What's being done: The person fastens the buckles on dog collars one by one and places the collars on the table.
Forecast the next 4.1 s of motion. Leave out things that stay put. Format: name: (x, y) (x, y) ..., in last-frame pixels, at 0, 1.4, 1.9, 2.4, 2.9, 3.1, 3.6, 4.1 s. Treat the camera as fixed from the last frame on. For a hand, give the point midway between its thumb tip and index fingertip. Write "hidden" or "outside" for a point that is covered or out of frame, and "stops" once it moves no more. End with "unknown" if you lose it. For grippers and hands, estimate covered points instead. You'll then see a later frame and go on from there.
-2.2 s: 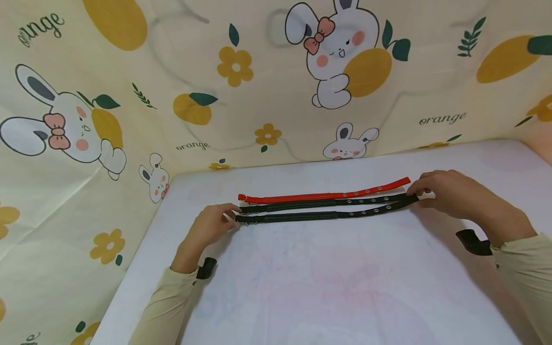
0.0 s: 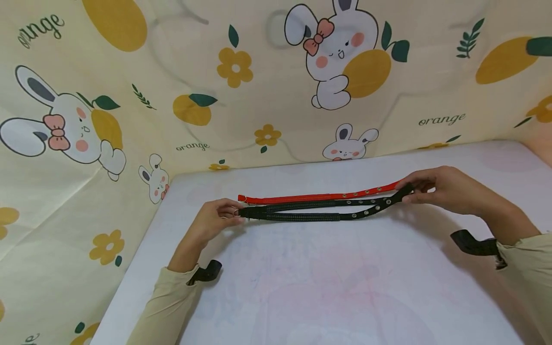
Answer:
black dog collar with metal buckle: (324, 218) (321, 219) (321, 220) (324, 218) (322, 219) (323, 221) (323, 229) (323, 230)
left hand: (249, 214) (251, 199) (261, 186) (285, 180) (297, 187) (301, 190) (307, 195) (306, 194)
right hand: (406, 198) (389, 189) (374, 179) (347, 179) (328, 191) (324, 195) (318, 199) (317, 199)

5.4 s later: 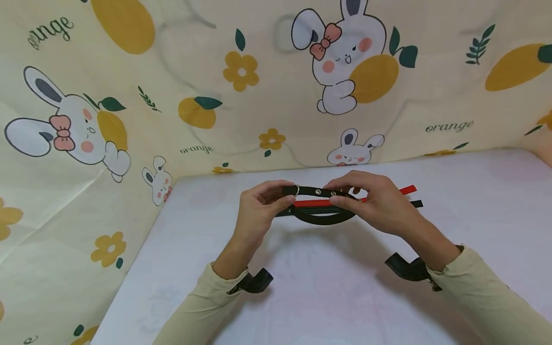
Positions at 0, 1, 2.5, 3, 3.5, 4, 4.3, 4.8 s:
black dog collar with metal buckle: (323, 220) (323, 223) (321, 236) (317, 224) (312, 228) (313, 235) (315, 238) (318, 236)
left hand: (298, 192) (308, 200) (311, 201) (303, 198) (301, 193) (302, 194) (303, 195) (308, 197)
right hand: (333, 197) (328, 202) (324, 206) (328, 199) (326, 196) (321, 193) stops

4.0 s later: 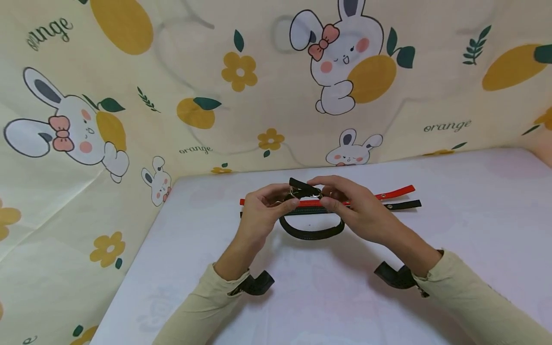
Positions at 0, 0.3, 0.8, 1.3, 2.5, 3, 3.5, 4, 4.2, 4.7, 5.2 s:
left hand: (301, 194) (302, 195) (306, 197) (308, 200) (308, 197) (305, 195) (296, 189) (292, 184) (303, 192) (306, 197) (300, 191)
right hand: (320, 192) (319, 194) (320, 193) (319, 197) (317, 201) (319, 203) (320, 200) (322, 198) (320, 199) stops

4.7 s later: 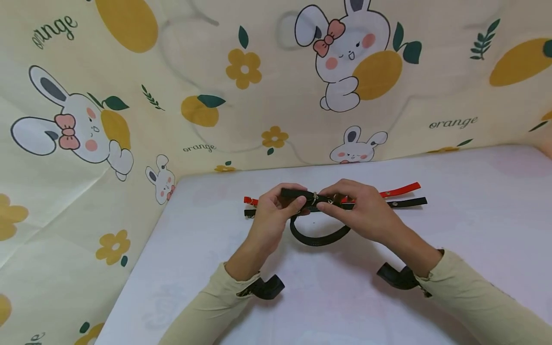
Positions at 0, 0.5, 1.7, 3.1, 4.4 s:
black dog collar with metal buckle: (318, 241) (316, 232) (317, 234) (316, 236) (314, 229)
left hand: (311, 194) (305, 189) (305, 188) (313, 194) (300, 185)
right hand: (322, 202) (323, 199) (327, 197) (330, 192) (326, 197)

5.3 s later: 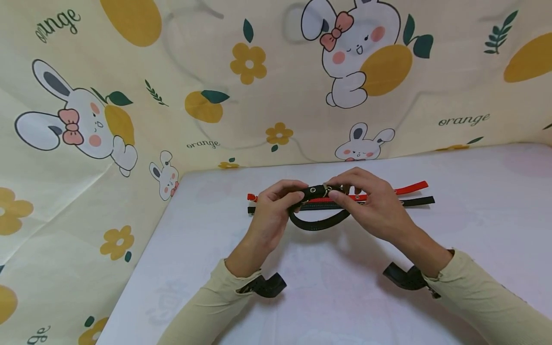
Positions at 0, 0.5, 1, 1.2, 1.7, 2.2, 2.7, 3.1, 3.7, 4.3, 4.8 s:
black dog collar with metal buckle: (318, 225) (319, 226) (317, 223) (317, 222) (315, 215) (315, 211) (312, 209) (321, 223) stops
left hand: (309, 188) (316, 193) (315, 190) (314, 188) (308, 183) (306, 185) (306, 186) (319, 196) (324, 201) (323, 198) (321, 196)
right hand: (333, 191) (333, 193) (332, 191) (332, 190) (334, 188) (340, 182) (341, 182) (332, 187) (328, 194) stops

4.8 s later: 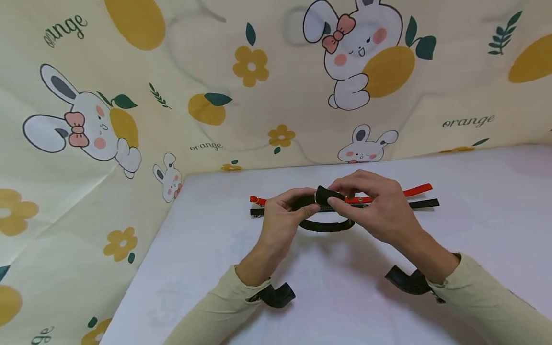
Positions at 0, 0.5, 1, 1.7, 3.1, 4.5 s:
black dog collar with metal buckle: (327, 227) (326, 226) (325, 226) (326, 226) (325, 223) (317, 221)
left hand: (323, 198) (324, 198) (324, 198) (324, 197) (313, 187) (295, 175)
right hand: (334, 196) (337, 200) (337, 200) (334, 198) (336, 192) (345, 192)

